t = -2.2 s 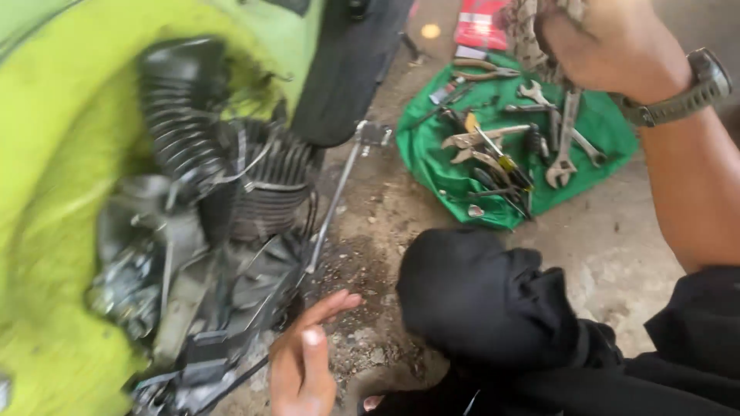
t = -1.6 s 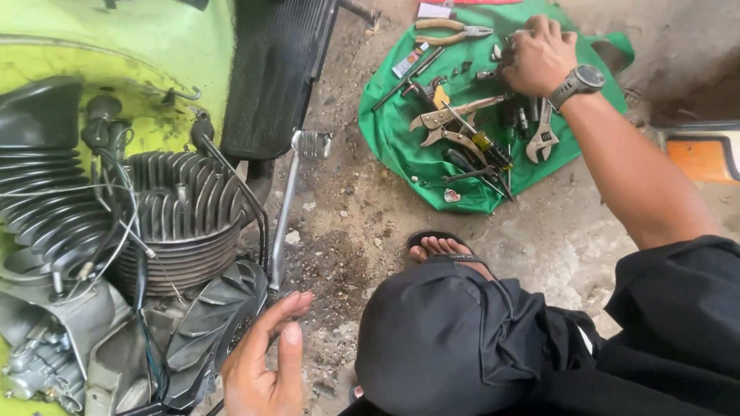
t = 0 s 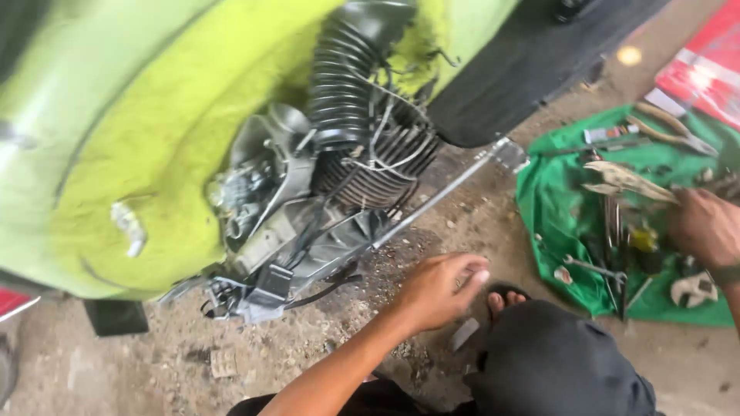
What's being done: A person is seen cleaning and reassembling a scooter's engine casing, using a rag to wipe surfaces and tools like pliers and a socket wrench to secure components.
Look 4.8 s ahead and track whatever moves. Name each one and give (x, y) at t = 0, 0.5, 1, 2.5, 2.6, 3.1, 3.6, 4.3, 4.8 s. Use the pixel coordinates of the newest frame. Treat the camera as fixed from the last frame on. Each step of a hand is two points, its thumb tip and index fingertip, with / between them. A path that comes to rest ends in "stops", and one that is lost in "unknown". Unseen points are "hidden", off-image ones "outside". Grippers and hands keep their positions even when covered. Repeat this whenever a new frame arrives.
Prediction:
silver locking pliers: (634, 185) (671, 133) (688, 163) (436, 42) (425, 43) (422, 40) (467, 46) (487, 50) (475, 39)
left hand: (481, 277)/(482, 265) (528, 221)/(526, 211) (585, 212)/(577, 191) (390, 93)/(401, 68) (383, 91)/(394, 62) (423, 108)/(435, 107) (455, 68)/(465, 83) (471, 64)/(478, 80) (498, 67)/(483, 78)
right hand: (697, 195)/(678, 190) (704, 182)/(688, 182) (710, 205)/(687, 201) (492, 79)/(412, 81) (470, 76)/(404, 101) (478, 104)/(397, 96) (507, 98)/(462, 112) (540, 109)/(493, 83) (524, 104)/(477, 109)

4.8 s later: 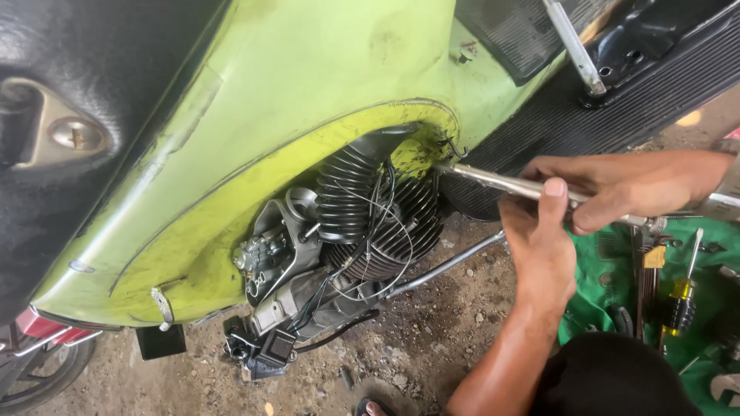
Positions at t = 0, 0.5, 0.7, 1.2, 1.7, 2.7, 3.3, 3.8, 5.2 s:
silver locking pliers: (532, 191) (555, 195) (544, 185) (528, 172) (497, 160) (483, 169) (478, 165) (471, 166) (440, 195)
left hand: (554, 191)/(540, 180) (524, 177)/(507, 166) (554, 185)/(544, 167) (539, 175)/(528, 163) (496, 165)/(511, 169) (477, 171)/(486, 172) (473, 168)/(492, 180) (474, 170)/(484, 166) (490, 198)/(470, 180)
right hand: (575, 222)/(529, 199) (582, 226)/(529, 183) (562, 220)/(530, 207) (597, 202)/(515, 173) (550, 200)/(545, 203) (527, 215)/(532, 217) (523, 203)/(534, 209) (537, 195)/(479, 181) (508, 205)/(480, 180)

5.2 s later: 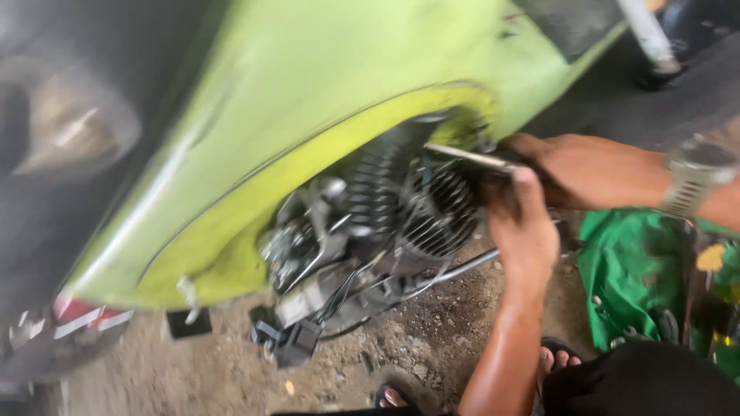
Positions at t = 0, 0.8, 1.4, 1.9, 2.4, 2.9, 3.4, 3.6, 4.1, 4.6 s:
silver locking pliers: (476, 159) (489, 288) (489, 288) (489, 288) (489, 288) (489, 288) (489, 288) (489, 288) (489, 288) hidden
metal socket wrench: hidden (738, 354) (721, 316) outside (213, 319) (241, 286) (261, 308) (270, 322) (267, 322) (260, 312)
left hand: (525, 174)/(501, 161) (563, 352)/(578, 330) (535, 354)/(545, 328) outside (218, 361)/(215, 345) (239, 353)/(240, 337) (244, 345)/(250, 339) (246, 346)/(253, 336) (245, 345)/(249, 337) (249, 342)/(255, 333)
right hand: (538, 191)/(511, 164) outside (712, 381)/(715, 366) outside/(644, 383) (230, 307)/(220, 299) (262, 286)/(262, 270) (272, 289)/(273, 281) (277, 296)/(263, 284) (274, 303)/(259, 282) (280, 290)/(266, 274)

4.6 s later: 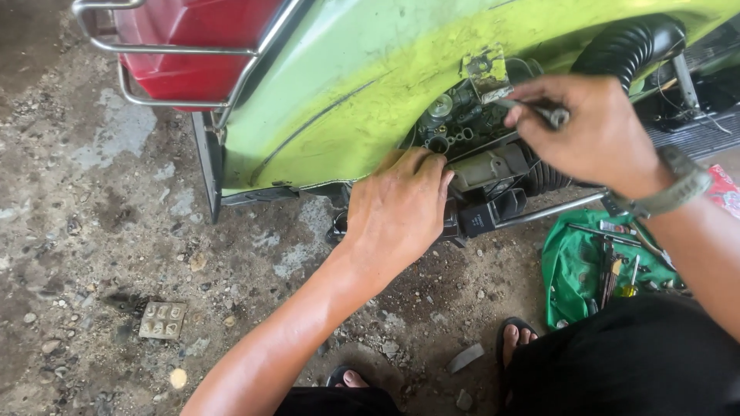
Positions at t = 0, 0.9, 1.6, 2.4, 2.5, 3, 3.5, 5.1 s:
metal socket wrench: (539, 111) (550, 59) (535, 65) (531, 111) (526, 109) (519, 124) (512, 150) (527, 116)
left hand: (444, 172)/(434, 171) (450, 165)/(440, 140) (453, 162)/(440, 132) stops
right hand: (521, 113)/(512, 94) (515, 78)/(517, 63) (508, 80)/(505, 78) (516, 116)/(516, 93) (512, 113)/(515, 90) (499, 115)/(508, 103) (503, 142)/(499, 127) (543, 118)/(536, 109)

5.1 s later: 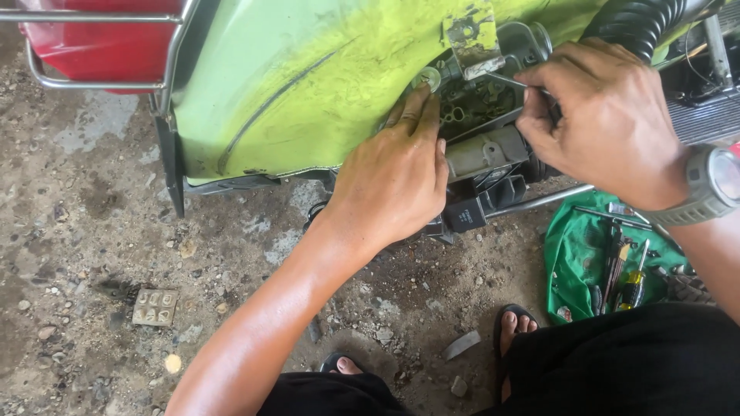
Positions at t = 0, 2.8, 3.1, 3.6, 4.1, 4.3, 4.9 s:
metal socket wrench: (520, 84) hidden hidden hidden hidden hidden (499, 45)
right hand: (540, 87)/(532, 76) (479, 60)/(476, 44) (473, 64)/(465, 47) (483, 69)/(485, 63) (492, 71)/(490, 66) (486, 63)/(475, 64) (482, 60)/(483, 49)

